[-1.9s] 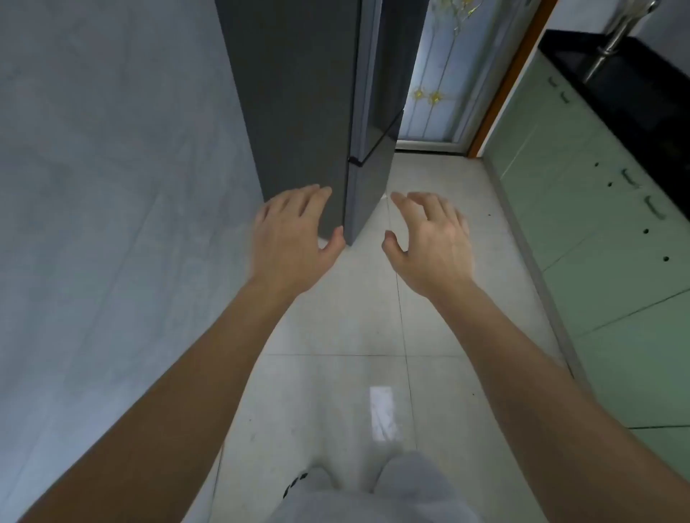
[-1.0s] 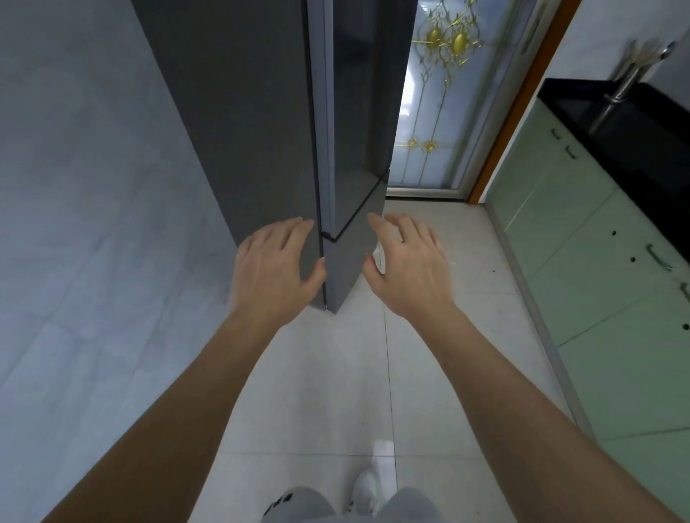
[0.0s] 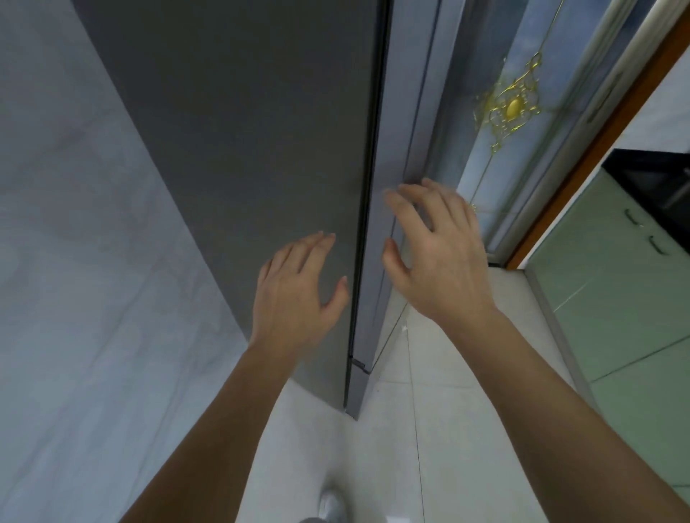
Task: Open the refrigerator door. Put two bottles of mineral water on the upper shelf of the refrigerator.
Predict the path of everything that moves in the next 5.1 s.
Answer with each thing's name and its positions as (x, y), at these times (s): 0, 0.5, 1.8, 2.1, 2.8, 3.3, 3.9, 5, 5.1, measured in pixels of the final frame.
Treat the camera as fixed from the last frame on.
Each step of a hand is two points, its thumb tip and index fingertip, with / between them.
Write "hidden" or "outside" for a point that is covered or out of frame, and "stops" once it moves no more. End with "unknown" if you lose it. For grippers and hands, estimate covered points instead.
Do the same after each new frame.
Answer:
upper refrigerator door: (431, 140) (427, 53) (576, 64) (644, 101) (650, 84) (638, 84) (625, 67) (668, 128) (668, 128)
left hand: (340, 277)/(328, 238) (358, 238)/(357, 186) (466, 263)/(495, 217) (560, 275)/(599, 244) (531, 185)/(561, 131) (551, 162)/(573, 116) (570, 159)/(581, 114) outside outside
right hand: (396, 235)/(398, 195) (401, 129)/(382, 95) (529, 159)/(501, 145) (639, 182)/(621, 161) (627, 220)/(639, 173) (630, 193)/(650, 147) (645, 169)/(649, 128) outside outside

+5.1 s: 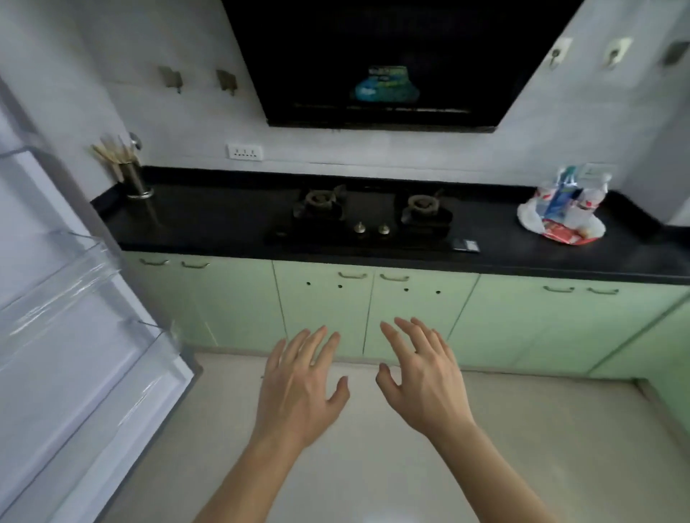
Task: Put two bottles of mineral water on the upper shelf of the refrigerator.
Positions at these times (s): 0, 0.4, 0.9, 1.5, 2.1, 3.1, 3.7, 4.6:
left hand: (342, 381)/(332, 344) (415, 415)/(414, 373) (550, 438)/(542, 395) outside outside/(682, 295) (634, 223)/(620, 214) (613, 205)/(596, 197) (562, 199)/(544, 193)
right hand: (386, 369)/(389, 331) (486, 435)/(504, 396) (631, 486)/(651, 450) outside outside (664, 230)/(666, 218) (645, 196)/(635, 194) (580, 211)/(587, 206)

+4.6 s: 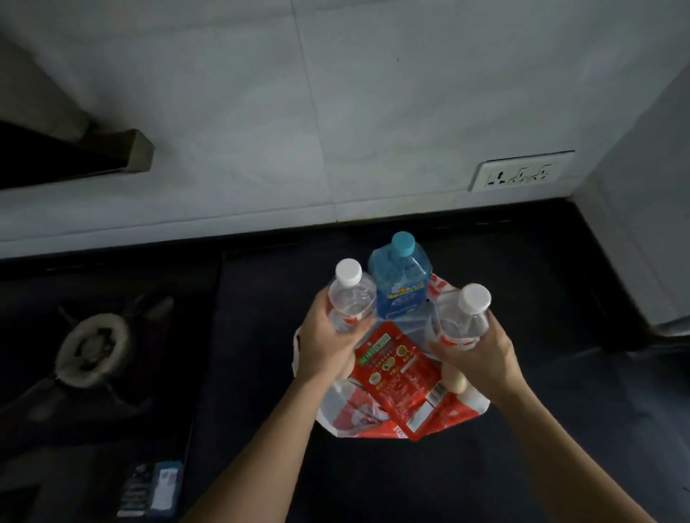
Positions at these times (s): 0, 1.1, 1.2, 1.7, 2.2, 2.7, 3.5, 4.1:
clear water bottle with red label: (350, 300) (343, 313) (356, 318) (330, 352) outside hidden hidden hidden
clear water bottle with red label: (458, 321) (480, 300) (499, 295) (496, 305) (318, 496) outside hidden hidden
left hand: (376, 320)/(345, 289) (382, 339)/(352, 299) (403, 342)/(369, 297) (392, 362)/(342, 319) outside unknown
right hand: (422, 349)/(454, 306) (428, 327)/(469, 276) (440, 329)/(483, 276) (426, 345)/(470, 276) outside/(285, 501) unknown

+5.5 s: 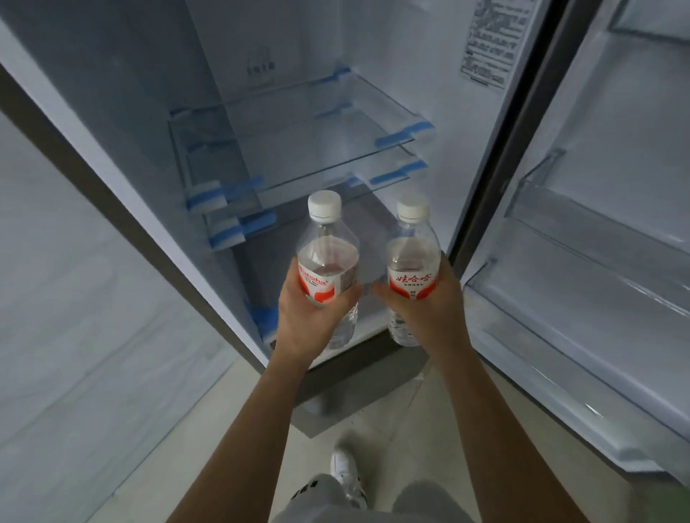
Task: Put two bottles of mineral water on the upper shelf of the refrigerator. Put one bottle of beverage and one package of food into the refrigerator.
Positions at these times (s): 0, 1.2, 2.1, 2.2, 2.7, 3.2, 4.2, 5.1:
clear water bottle with red label: (328, 270) (267, 126) (225, 82) (231, 88) (234, 84) (215, 59) (214, 46) (214, 46)
clear water bottle with red label: (412, 272) (376, 107) (302, 63) (303, 65) (303, 66) (268, 49) (259, 39) (259, 39)
left hand: (359, 290)/(329, 259) (308, 142)/(273, 132) (257, 99)/(231, 68) (262, 101)/(229, 74) (283, 137)/(247, 120) (252, 109)/(222, 106) (283, 154)/(265, 125) (383, 268)/(377, 239)
right hand: (374, 289)/(408, 251) (343, 140)/(366, 109) (273, 88)/(292, 58) (275, 88)/(295, 59) (289, 144)/(313, 122) (262, 114)/(289, 98) (312, 136)/(316, 115) (404, 262)/(414, 239)

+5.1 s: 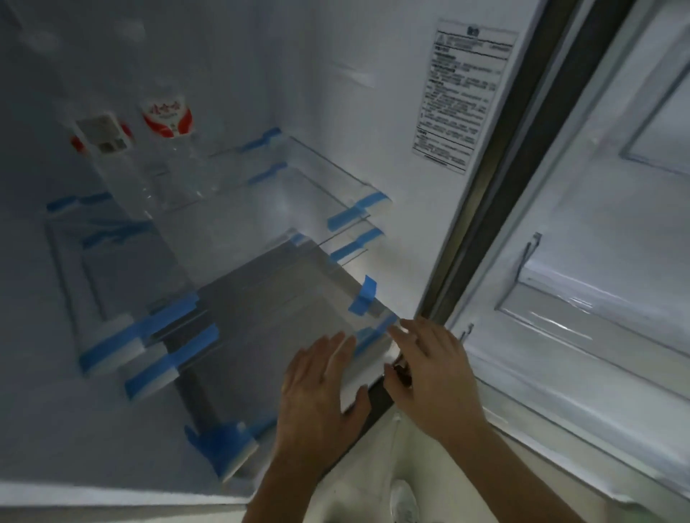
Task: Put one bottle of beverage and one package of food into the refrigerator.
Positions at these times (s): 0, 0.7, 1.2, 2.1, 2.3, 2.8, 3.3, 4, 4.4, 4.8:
left hand: (367, 385)/(352, 344) outside/(614, 481) outside unknown
right hand: (389, 368)/(392, 333) outside/(673, 506) outside unknown

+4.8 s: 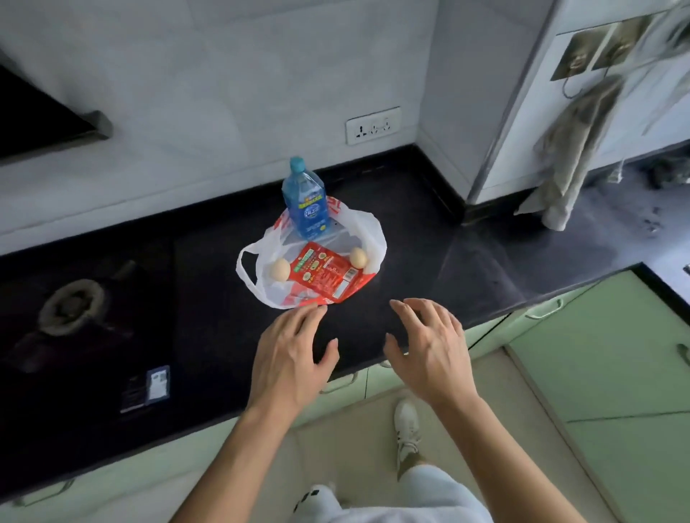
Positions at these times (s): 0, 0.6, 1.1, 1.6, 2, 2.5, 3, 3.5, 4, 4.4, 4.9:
blue beverage bottle: (306, 199) (306, 199) (306, 199) (304, 198) (304, 197) (304, 195) (294, 163) (264, 181) (266, 244) (239, 284) outside
red food packet: (325, 271) (325, 271) (325, 271) (312, 267) (312, 274) (320, 276) (327, 253) (360, 244) (357, 238) (326, 245) (288, 361)
left hand: (330, 341)/(321, 313) (319, 283)/(298, 262) (308, 239)/(287, 220) (316, 211)/(290, 188) (316, 210)/(293, 192) (317, 204)/(294, 190) (310, 174)/(283, 161) (284, 185)/(250, 170) (290, 248)/(257, 231) (270, 279)/(215, 271) (275, 492)/outside
right hand: (393, 339)/(399, 310) (379, 256)/(375, 246) (342, 267)/(341, 247) (309, 271)/(321, 245) (305, 269)/(325, 237) (305, 263)/(313, 253) (317, 242)/(319, 236) (351, 227)/(356, 225) (350, 221)/(353, 215) (316, 231)/(315, 221) (273, 359)/(264, 349)

